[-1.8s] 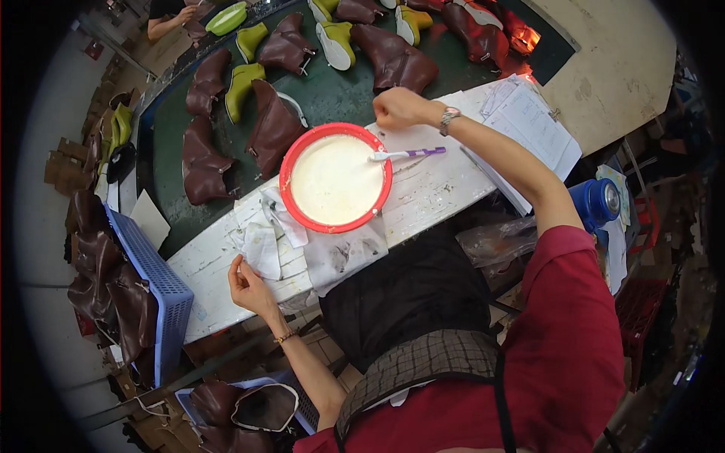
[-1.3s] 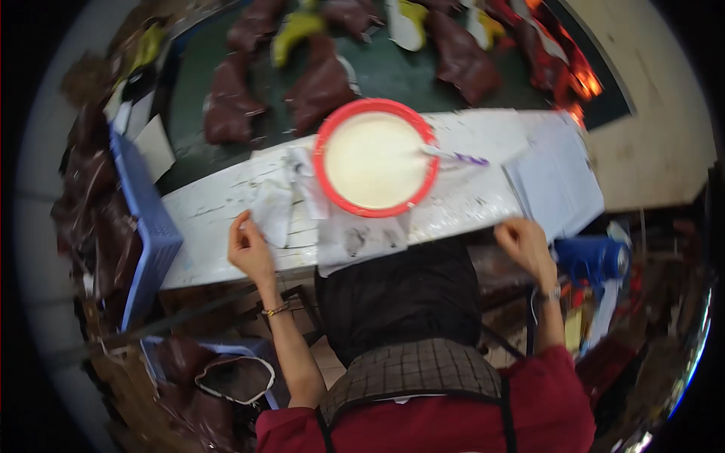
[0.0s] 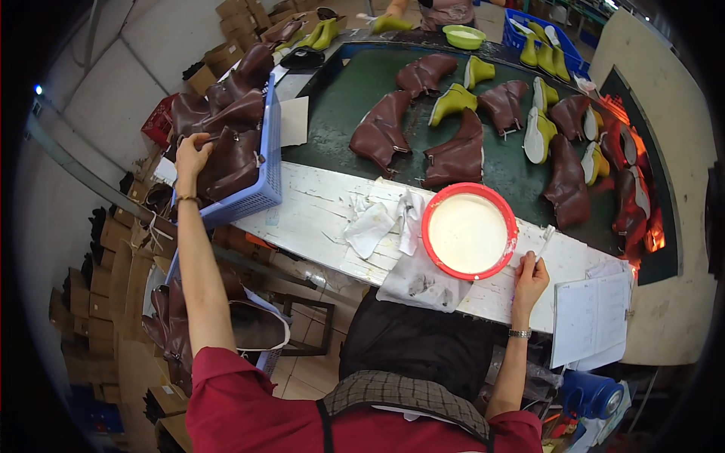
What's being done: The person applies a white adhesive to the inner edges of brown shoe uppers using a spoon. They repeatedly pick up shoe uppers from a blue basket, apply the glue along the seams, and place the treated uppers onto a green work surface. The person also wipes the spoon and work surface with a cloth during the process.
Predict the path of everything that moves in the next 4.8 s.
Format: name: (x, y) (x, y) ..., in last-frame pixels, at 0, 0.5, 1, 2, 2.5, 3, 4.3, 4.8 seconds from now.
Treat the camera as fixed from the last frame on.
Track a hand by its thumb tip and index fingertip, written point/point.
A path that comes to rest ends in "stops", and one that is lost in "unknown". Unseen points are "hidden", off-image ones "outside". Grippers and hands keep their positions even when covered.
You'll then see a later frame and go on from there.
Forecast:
white and purple toothbrush: (540, 248) (540, 246) (538, 250) (512, 262) (497, 257) (485, 252) (505, 256) (507, 247)
brown leather shoe upper: (230, 162) (218, 140) (353, 162) (357, 213) (404, 302) (402, 255) (379, 217) (387, 212)
left hand: (211, 147)/(210, 138) (197, 131)/(188, 120) (312, 186)/(315, 172) (370, 193)/(342, 153) (405, 286)/(413, 268) (397, 241)/(398, 221) (369, 277)/(360, 207) (369, 266)/(366, 209)
right hand: (531, 253)/(522, 264) (528, 251)/(522, 252) (536, 250)/(531, 241) (519, 270)/(523, 267) (501, 257)/(503, 247) (489, 257)/(493, 249) (513, 260)/(517, 257) (514, 261)/(515, 253)

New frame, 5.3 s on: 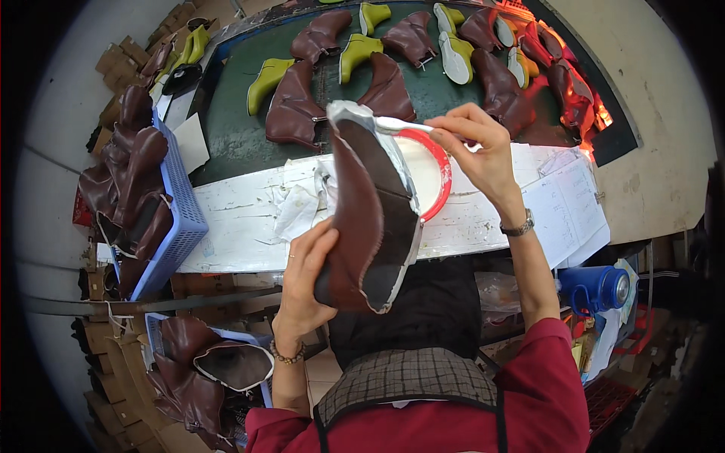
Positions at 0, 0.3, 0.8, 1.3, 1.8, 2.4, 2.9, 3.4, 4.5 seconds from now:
white and purple toothbrush: (417, 128) (420, 161) (420, 190) (442, 180) (419, 145) (381, 147) (346, 157) (470, 162) (481, 171)
brown leather shoe upper: (368, 213) (330, 170) (301, 99) (273, 124) (299, 211) (333, 235) (367, 244) (209, 148) (253, 73)
left hand: (350, 280)/(328, 223) (337, 234)/(288, 184) (340, 163)/(281, 133) (261, 201)/(249, 149) (235, 259)/(258, 202) (269, 282)/(286, 197) (289, 285)/(342, 229) (189, 192)/(234, 152) (286, 141)/(299, 136)
right hand: (436, 140)/(434, 128) (435, 169)/(433, 153) (436, 195)/(434, 179) (451, 183)/(456, 181) (437, 150)/(437, 136) (409, 148)/(404, 134) (374, 152)/(367, 134) (472, 162)/(468, 163) (476, 179)/(476, 184)

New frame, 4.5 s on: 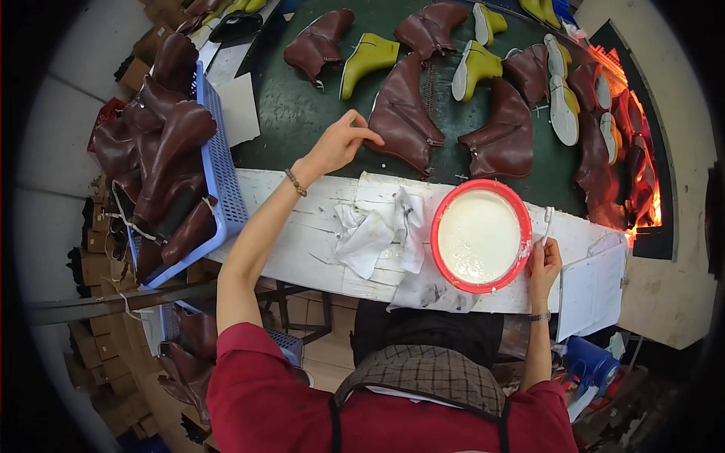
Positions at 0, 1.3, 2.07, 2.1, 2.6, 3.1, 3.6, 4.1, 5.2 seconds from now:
white and purple toothbrush: (545, 236) (546, 218) (545, 219) (545, 218) (544, 214) (519, 229) (521, 256) (507, 270) (508, 205)
brown leather shoe upper: (211, 397) (211, 397) (202, 381) (191, 384) (381, 339) (451, 325) (425, 314) (435, 331) (387, 260)
left hand: (360, 143)/(378, 143) (314, 210)/(317, 191) (184, 371)/(165, 375) (177, 376)/(157, 381) (343, 310)/(373, 293) (447, 336)/(450, 271) (428, 294)/(424, 275) (445, 318)/(441, 302) (394, 234)/(385, 211)
right hand: (538, 242)/(536, 245) (539, 230)/(537, 229) (539, 230)/(537, 227) (540, 230)/(538, 228) (518, 249)/(525, 208) (499, 262)/(510, 244) (531, 260)/(533, 252) (519, 275)/(524, 266) (520, 219)/(523, 205)

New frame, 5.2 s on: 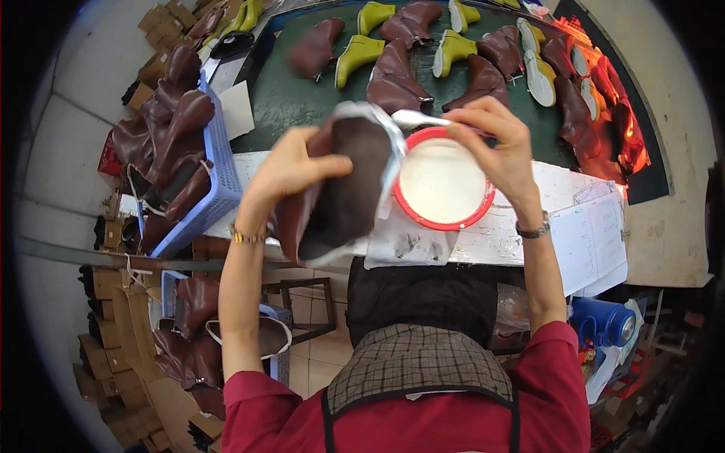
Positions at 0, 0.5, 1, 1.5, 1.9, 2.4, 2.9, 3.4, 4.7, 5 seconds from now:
white and purple toothbrush: (436, 121) (503, 176) (487, 193) (493, 185) (494, 146) (483, 181) (459, 217) (487, 183) (427, 189) (446, 182)
brown leather shoe upper: (338, 183) (318, 172) (310, 170) (363, 153) (405, 172) (380, 124) (356, 95) (337, 188) (416, 268) (403, 265)
left hand: (347, 169)/(343, 157) (338, 195)/(287, 141) (317, 225)/(286, 168) (348, 214)/(329, 168) (387, 243)/(370, 194) (399, 197)/(360, 158) (392, 165)/(357, 141) (306, 260)/(314, 226) (343, 298)/(378, 259) (337, 294)/(369, 221)
right hand: (451, 132)/(451, 119) (510, 184)/(511, 180) (498, 195)/(500, 188) (502, 195)/(503, 187) (505, 160)/(511, 145) (494, 194)/(499, 177) (473, 227)/(477, 209) (497, 188)/(499, 183) (454, 182)/(449, 168) (459, 181)/(454, 162)

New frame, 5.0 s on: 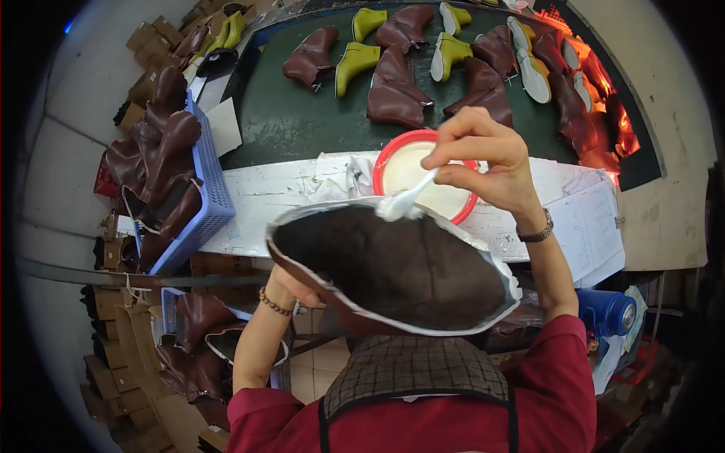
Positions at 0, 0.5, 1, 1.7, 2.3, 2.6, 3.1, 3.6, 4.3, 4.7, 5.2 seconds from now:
white and purple toothbrush: (421, 185) (450, 191) (480, 184) (493, 180) (497, 174) (502, 172) (501, 169) (506, 173) (507, 168) (498, 179) (481, 181)
brown leather shoe upper: (391, 270) (336, 258) (282, 156) (305, 100) (309, 112) stops
brown leather shoe upper: (171, 153) (171, 153) (171, 153) (171, 153) (171, 153) (171, 153) (171, 153) (171, 153) (171, 153) (171, 153) (152, 154)
blue plastic basket: (223, 349) (223, 349) (223, 349) (223, 349) (223, 349) (225, 351) (218, 344) (230, 347) (218, 335) (194, 346) (194, 346)
left hand: (325, 301)/(354, 229) (275, 283)/(282, 219) (271, 196)/(274, 169) (321, 158)/(299, 126) (278, 375)/(286, 359) (267, 350)/(267, 345) (271, 345)/(276, 334) (272, 385)/(267, 373) (264, 377)/(258, 368) (278, 288)/(280, 285) (142, 163)/(131, 153)
right hand: (435, 182)/(428, 164) (460, 193)/(458, 179) (488, 183)/(489, 184) (506, 180)/(503, 191) (510, 177)/(504, 178) (514, 177)/(507, 178) (514, 175)/(506, 178) (514, 176)/(505, 181) (516, 171)/(507, 184) (506, 181)/(501, 184) (484, 185)/(486, 183)

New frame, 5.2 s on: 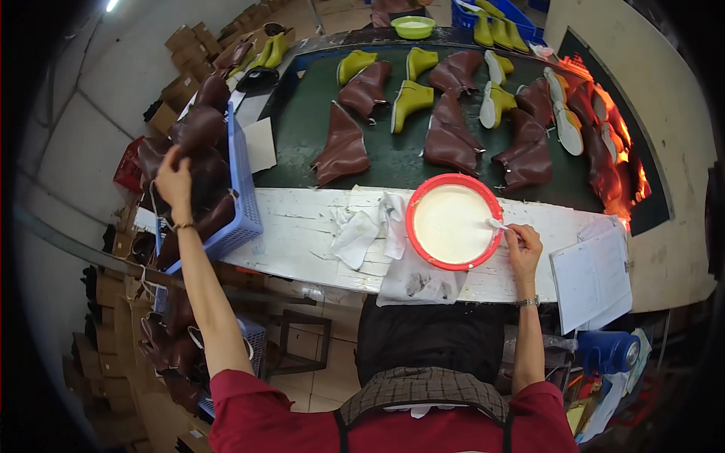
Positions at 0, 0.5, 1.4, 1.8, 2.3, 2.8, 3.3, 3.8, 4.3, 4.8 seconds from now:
white and purple toothbrush: (505, 228) (520, 228) (503, 237) (515, 219) (495, 221) (504, 239) (470, 238) (502, 234) (503, 238) (459, 234)
brown leather shoe upper: (195, 153) (308, 219) (314, 226) (363, 250) (427, 307) (399, 297) (388, 254) (335, 218) (341, 220) (385, 222)
left hand: (184, 159)/(175, 146) (287, 205)/(284, 191) (333, 196)/(305, 179) (364, 219)/(366, 211) (435, 295)/(447, 254) (408, 280)/(408, 272) (392, 233)/(390, 228) (342, 205)/(324, 186) (330, 274)/(319, 224) (357, 283)/(361, 234)
right hand: (507, 232)/(509, 231) (522, 232)/(523, 231) (515, 245)/(517, 239) (503, 241)/(516, 222) (465, 254)/(478, 224) (513, 245)/(512, 236) (479, 245)/(481, 235) (509, 239)/(512, 233) (511, 244)/(515, 241) (476, 242)/(476, 233)

